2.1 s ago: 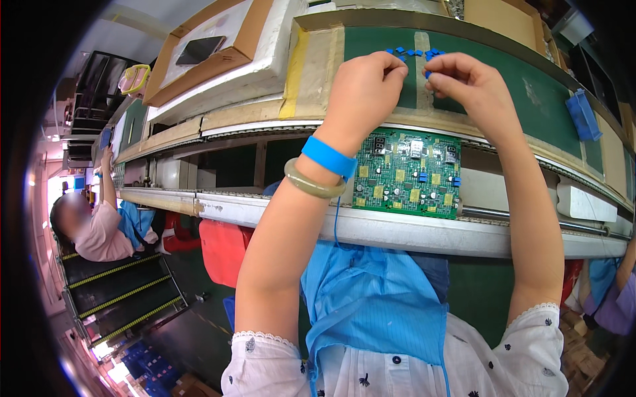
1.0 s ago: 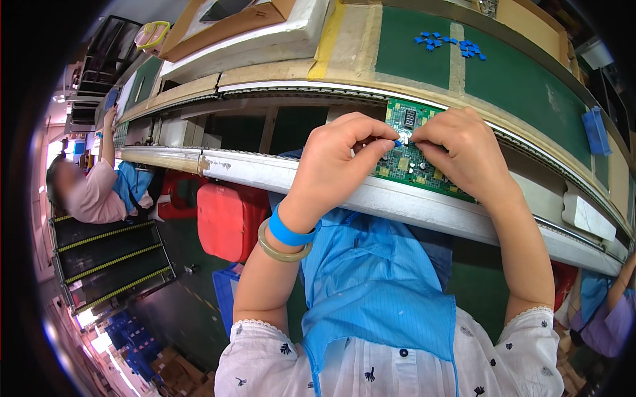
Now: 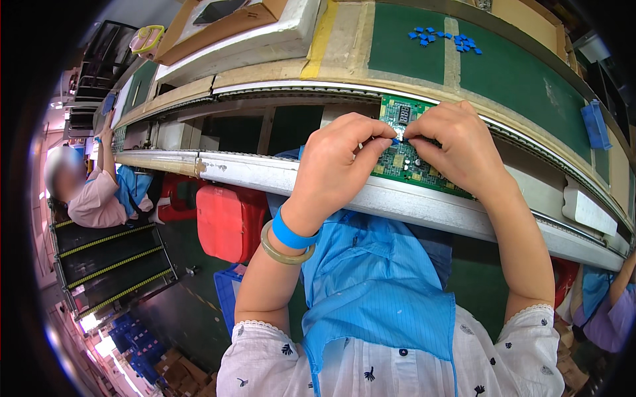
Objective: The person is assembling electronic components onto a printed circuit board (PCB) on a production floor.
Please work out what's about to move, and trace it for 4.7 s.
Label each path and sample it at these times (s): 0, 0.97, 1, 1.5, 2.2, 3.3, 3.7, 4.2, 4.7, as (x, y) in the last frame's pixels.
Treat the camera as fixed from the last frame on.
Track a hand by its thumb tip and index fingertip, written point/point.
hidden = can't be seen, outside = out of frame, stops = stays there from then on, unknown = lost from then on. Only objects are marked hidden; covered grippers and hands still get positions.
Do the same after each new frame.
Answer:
green circuit board: (425, 147) (425, 147) (425, 147) (425, 147) (466, 148) (623, 232) hidden hidden hidden
green circuit board: hidden hidden hidden hidden hidden hidden (121, 165) (179, 130) (216, 123)
left hand: (380, 142)/(386, 132) (396, 147)/(406, 141) (395, 147)/(405, 140) (376, 138)/(381, 132) (333, 129)/(331, 125) (338, 139)/(333, 134) (324, 140)/(319, 133) (183, 132)/(182, 129) (217, 131)/(214, 117)
right hand: (418, 143)/(412, 134) (431, 128)/(432, 117) (431, 128)/(432, 117) (436, 122)/(437, 114) (373, 182)/(396, 162) (570, 194)/(568, 199) (580, 200)/(580, 203) (582, 202)/(581, 202) (582, 207)/(580, 213)

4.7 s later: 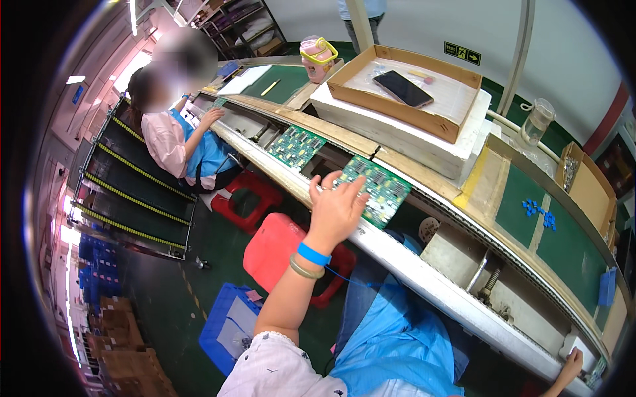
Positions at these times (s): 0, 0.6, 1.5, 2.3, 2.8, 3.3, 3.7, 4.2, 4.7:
green circuit board: (374, 191) (508, 282) (507, 288) stops
small blue capacitor: hidden hidden hidden (510, 254) (523, 288) (527, 299) stops
small blue capacitor: hidden hidden hidden (522, 270) (536, 297) (531, 304) stops
left hand: (365, 196)/(362, 180) (491, 311)/(503, 284) (536, 221)/(535, 217) (505, 252)/(512, 247) (518, 287)/(522, 283) (522, 299)/(525, 293) stops
right hand: (576, 347)/(573, 352) (575, 316)/(576, 312) (554, 243)/(554, 237) (522, 273)/(520, 265) (536, 300)/(536, 292) (530, 308)/(531, 301) stops

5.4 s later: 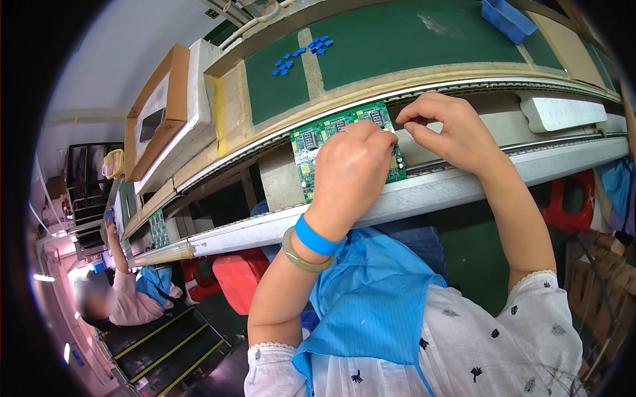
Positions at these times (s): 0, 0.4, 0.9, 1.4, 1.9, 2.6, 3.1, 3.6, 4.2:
small blue capacitor: hidden hidden hidden hidden hidden hidden hidden (315, 127) (326, 147)
small blue capacitor: hidden hidden hidden hidden hidden hidden (341, 88) (352, 135) (357, 146)
left hand: (385, 149)/(391, 144) (389, 148)/(392, 142) (388, 144)/(389, 139) (378, 142)/(377, 137) (281, 84)/(278, 81) (292, 76)/(288, 74) (299, 81)/(305, 74) (313, 134)/(316, 120) (320, 154)/(322, 141)
right hand: (414, 127)/(405, 119) (415, 128)/(405, 120) (415, 128)/(405, 119) (414, 124)/(406, 116) (323, 63)/(321, 60) (304, 58)/(299, 51) (345, 84)/(338, 82) (361, 137)/(352, 128) (372, 146)/(363, 139)

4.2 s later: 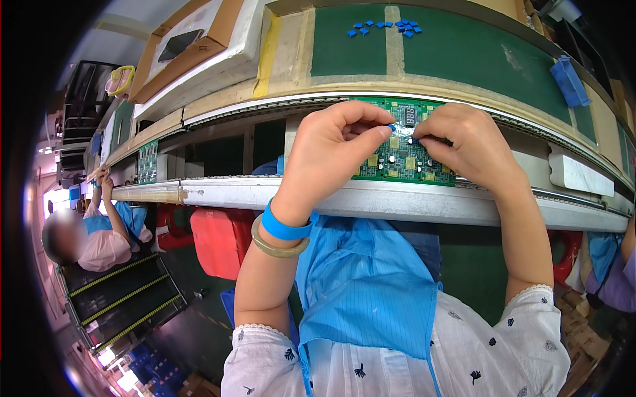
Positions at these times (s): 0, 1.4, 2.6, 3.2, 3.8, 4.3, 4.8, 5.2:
small blue capacitor: (392, 128) hidden hidden (418, 147) stops
small blue capacitor: hidden hidden hidden hidden hidden (346, 88) (344, 110) (350, 119)
small blue capacitor: hidden hidden hidden hidden (371, 30) (384, 121) (379, 139) (378, 138)
left hand: (386, 132)/(389, 120) (407, 150)/(413, 144) (406, 147)/(410, 143) (351, 42)/(348, 35) (341, 37)/(344, 34) (340, 92)/(355, 81) (342, 119)/(345, 104) (345, 125)/(345, 111)
right hand: (430, 144)/(424, 133) (446, 117)/(443, 109) (447, 115)/(443, 106) (395, 36)/(393, 32) (374, 36)/(374, 28) (396, 122)/(388, 112) (392, 139)/(389, 131) (395, 142)/(389, 132)

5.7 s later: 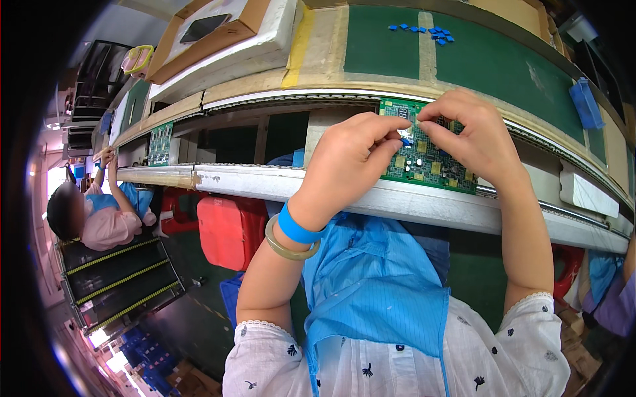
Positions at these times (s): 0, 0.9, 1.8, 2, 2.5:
left hand: (395, 143)/(406, 128) (396, 147)/(403, 142) (396, 150)/(406, 145) (379, 145)/(391, 137) (325, 148)/(321, 145)
right hand: (429, 128)/(428, 119) (433, 125)/(434, 118) (435, 126)/(436, 118) (436, 123)/(438, 115) (352, 194)/(369, 172)

